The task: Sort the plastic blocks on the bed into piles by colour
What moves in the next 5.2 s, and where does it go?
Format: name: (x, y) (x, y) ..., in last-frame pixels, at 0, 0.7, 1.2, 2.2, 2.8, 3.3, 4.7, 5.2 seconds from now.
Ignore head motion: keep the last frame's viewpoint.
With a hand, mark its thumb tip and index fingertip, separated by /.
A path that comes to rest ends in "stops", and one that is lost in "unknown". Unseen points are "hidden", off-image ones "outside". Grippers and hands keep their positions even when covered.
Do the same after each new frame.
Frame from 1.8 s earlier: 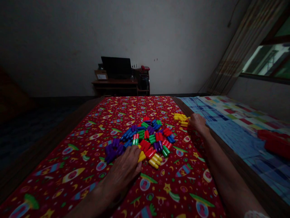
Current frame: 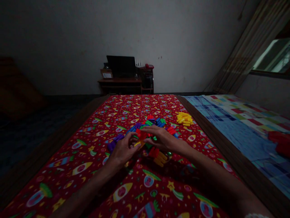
yellow plastic block: (137, 144) (141, 139) (183, 112) hidden hidden hidden hidden hidden
yellow plastic block: (160, 159) (160, 159) (162, 159) (150, 131) (184, 116) hidden hidden hidden
left hand: (140, 143)/(138, 137) (141, 141)/(137, 134) (156, 167)/(164, 159) (146, 143)/(145, 137) (137, 142)/(144, 138) (110, 128)/(116, 127) (109, 127)/(118, 125) (108, 127)/(118, 125)
right hand: (146, 139)/(141, 134) (148, 137)/(144, 134) (183, 110)/(183, 113) (154, 133)/(153, 132) (187, 117)/(182, 113) (163, 120)/(158, 119) (156, 130)/(152, 131) (156, 133)/(153, 131)

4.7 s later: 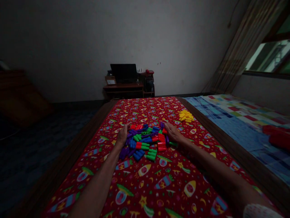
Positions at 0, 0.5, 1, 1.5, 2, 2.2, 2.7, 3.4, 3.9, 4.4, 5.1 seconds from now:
red plastic block: hidden hidden hidden (155, 129) (167, 117) (168, 117) (170, 116) (170, 116) hidden hidden hidden
red plastic block: hidden hidden (137, 126) (137, 126) (137, 126) (137, 126) (137, 126) (138, 125) (152, 120) (166, 114) hidden
left hand: (125, 124)/(131, 124) (125, 124)/(131, 124) (125, 123)/(132, 124) (126, 124)/(132, 125) (126, 124)/(131, 125) (125, 124)/(131, 125) (127, 124)/(132, 125) (128, 124)/(133, 124) (129, 125)/(133, 125) (133, 126)/(136, 124) (134, 128)/(138, 127)
right hand: (164, 125)/(160, 127) (165, 127)/(160, 127) (157, 124)/(154, 124) (154, 134)/(152, 133) (170, 115)/(170, 120) (168, 112)/(167, 113) (148, 122)/(148, 124) (139, 128)/(136, 125) (165, 116)/(163, 114) (138, 129)/(134, 127) (160, 116)/(159, 116)

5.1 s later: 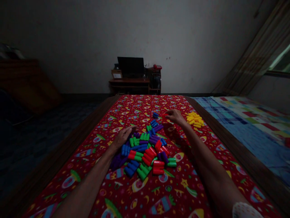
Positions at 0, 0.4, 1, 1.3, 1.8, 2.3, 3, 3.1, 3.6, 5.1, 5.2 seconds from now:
blue plastic block: (155, 116) (168, 116) (161, 119) (148, 122) hidden hidden hidden hidden hidden hidden hidden
red plastic block: (158, 145) (158, 145) (158, 145) (158, 145) hidden hidden (177, 121) hidden hidden hidden hidden
red plastic block: (147, 159) (147, 159) (147, 159) (147, 159) (147, 159) (147, 159) (147, 159) (147, 159) (147, 159) (146, 168) (147, 167)
right hand: (165, 117)/(163, 117) (172, 117)/(172, 120) (163, 121)/(161, 122) (154, 125)/(151, 126) (154, 148)/(153, 142) (169, 117)/(169, 118) (180, 124)/(178, 122) (179, 126)/(178, 125) (165, 141)/(168, 140) (146, 165)/(144, 159) (146, 173)/(145, 163)

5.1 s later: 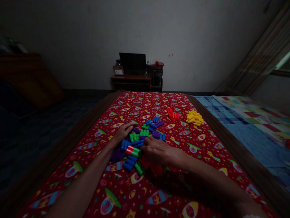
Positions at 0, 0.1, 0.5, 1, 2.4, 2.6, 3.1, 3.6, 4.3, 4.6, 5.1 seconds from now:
red plastic block: (156, 169) (156, 169) (156, 169) (156, 169) (156, 169) (156, 169) (152, 169) (177, 112) hidden hidden hidden
red plastic block: (130, 150) (130, 150) (130, 150) (130, 150) (130, 150) (130, 150) (130, 150) (130, 150) (135, 141) (139, 138) (155, 124)
green plastic block: (136, 153) (136, 153) (136, 153) (136, 153) (136, 153) (136, 153) (136, 153) (136, 153) (143, 139) (149, 136) hidden
red plastic block: (145, 162) (145, 161) (153, 127) (174, 113) hidden hidden hidden hidden hidden hidden hidden
red plastic block: (151, 148) (151, 148) (151, 148) (151, 148) (173, 115) hidden hidden hidden hidden hidden hidden
left hand: (135, 126)/(138, 126) (135, 127)/(139, 126) (135, 127)/(138, 126) (135, 126)/(138, 125) (135, 127)/(138, 126) (135, 126)/(138, 126) (135, 127)/(138, 125) (132, 125)/(135, 125) (134, 144)/(136, 143) (136, 138)/(137, 138) (142, 133)/(143, 129)
right hand: (145, 159)/(143, 153) (145, 166)/(144, 158) (153, 132)/(154, 128) (172, 110)/(173, 113) (173, 114)/(173, 112) (168, 117)/(167, 117) (155, 171)/(151, 168) (177, 110)/(177, 108) (157, 124)/(153, 125) (150, 139)/(149, 139) (156, 124)/(154, 125)

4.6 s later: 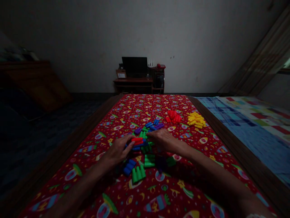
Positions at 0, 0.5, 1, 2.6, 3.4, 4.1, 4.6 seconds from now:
red plastic block: (137, 141) (153, 127) (178, 116) hidden hidden hidden hidden
left hand: (135, 142)/(137, 141) (141, 136)/(143, 132) (125, 132)/(127, 130) (130, 136)/(137, 134) (131, 136)/(137, 135) (131, 136)/(136, 130) (143, 144)/(147, 135)
right hand: (150, 142)/(149, 142) (155, 127)/(153, 128) (180, 115)/(177, 116) (162, 121)/(159, 119) (175, 113)/(171, 109) (147, 130)/(143, 130) (159, 157)/(156, 143)

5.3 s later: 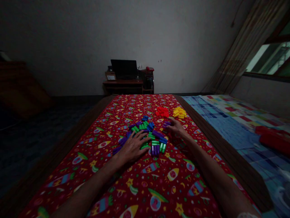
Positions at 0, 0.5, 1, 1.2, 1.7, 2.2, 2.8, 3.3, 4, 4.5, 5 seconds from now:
purple plastic block: (166, 125) (183, 122) (186, 124) (186, 124) hidden hidden hidden hidden hidden hidden hidden
purple plastic block: hidden hidden (152, 130) (153, 131) (154, 129) (175, 121) hidden hidden hidden hidden hidden
purple plastic block: hidden hidden hidden hidden hidden (139, 121) (130, 123) (165, 123) (183, 123) hidden hidden
purple plastic block: hidden hidden hidden hidden hidden hidden hidden hidden (137, 124) (140, 121) (175, 115)
left hand: (148, 149)/(152, 140) (153, 136)/(157, 132) (151, 133)/(154, 129) (153, 133)/(155, 130) (152, 133)/(155, 126) (141, 123)/(142, 120) (128, 124)/(130, 124) (152, 126)/(152, 125) (137, 125)/(138, 123) (141, 122)/(140, 116) (142, 122)/(143, 121)
right hand: (166, 127)/(165, 119) (179, 121)/(178, 120) (163, 132)/(161, 130) (159, 138)/(154, 130) (180, 122)/(180, 120) (176, 121)/(174, 121) (170, 121)/(167, 122) (166, 121)/(163, 124) (186, 118)/(185, 119) (166, 121)/(163, 120) (176, 116)/(176, 118)

